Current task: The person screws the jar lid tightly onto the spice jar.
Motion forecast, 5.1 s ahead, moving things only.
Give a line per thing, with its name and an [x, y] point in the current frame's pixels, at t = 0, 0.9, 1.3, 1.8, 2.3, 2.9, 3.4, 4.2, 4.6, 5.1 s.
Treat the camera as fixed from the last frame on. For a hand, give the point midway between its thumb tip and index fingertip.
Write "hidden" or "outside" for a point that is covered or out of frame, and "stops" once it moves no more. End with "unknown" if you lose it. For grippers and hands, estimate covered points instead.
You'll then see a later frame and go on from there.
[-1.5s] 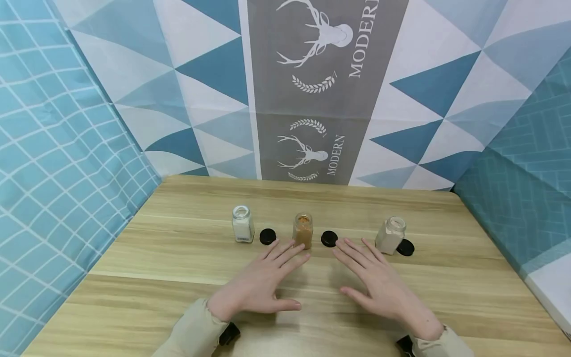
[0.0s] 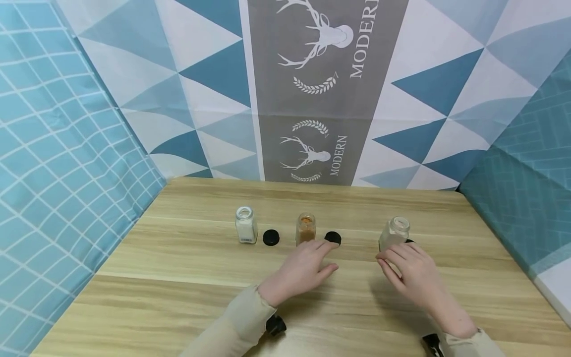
left hand: [335, 257] [355, 253] [363, 250] [368, 248] [372, 244] [377, 240] [379, 239] stops
right hand: [375, 263] [400, 258] [407, 259] [412, 252] [411, 246] [406, 246] [404, 245] [403, 247] [402, 246] [406, 251]

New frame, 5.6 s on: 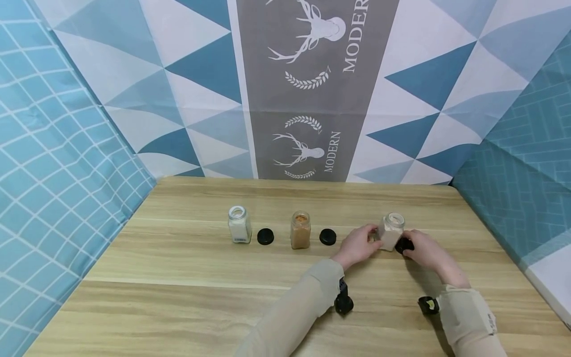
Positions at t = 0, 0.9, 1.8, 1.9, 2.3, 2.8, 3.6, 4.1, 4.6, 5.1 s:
black round jar lid: [404, 245] [414, 221] [407, 215] [407, 215] [405, 213] [400, 214] [396, 219] stops
right hand: [399, 246] [412, 219] [409, 211] [408, 211] [404, 212] [397, 214] [392, 220] [390, 220] [392, 220] [399, 222]

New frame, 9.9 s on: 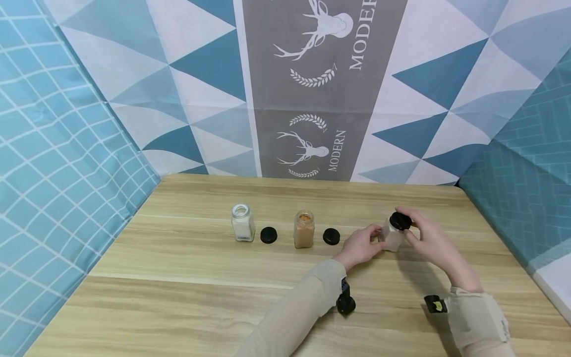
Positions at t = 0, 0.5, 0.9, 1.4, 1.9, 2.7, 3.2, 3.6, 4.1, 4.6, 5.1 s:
left hand: [383, 237] [384, 236] [384, 236] [384, 235] [384, 237] [374, 248] [361, 261] [341, 266] [310, 264] [292, 249] [296, 236]
right hand: [399, 221] [398, 221] [397, 221] [406, 229] [400, 227] [388, 224] [374, 220] [360, 213] [346, 219] [329, 230] [322, 235]

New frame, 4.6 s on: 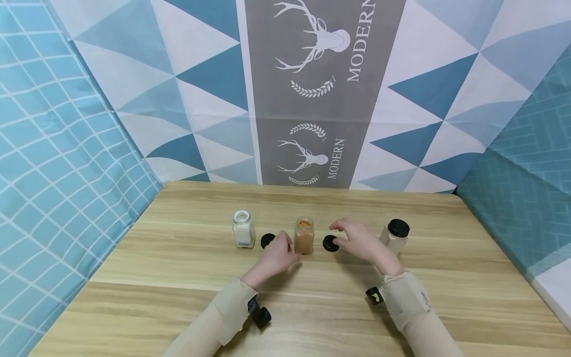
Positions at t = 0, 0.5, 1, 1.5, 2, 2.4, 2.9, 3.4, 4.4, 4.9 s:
black round jar lid: [331, 243] [330, 242] [329, 241] [330, 243] [330, 234] [329, 226] [324, 220] [318, 218] [311, 217] [308, 221]
left hand: [292, 254] [296, 241] stops
right hand: [328, 236] [322, 241] [320, 245] [323, 244] [323, 234] [322, 224] [319, 220] [316, 214] [306, 217] [302, 222]

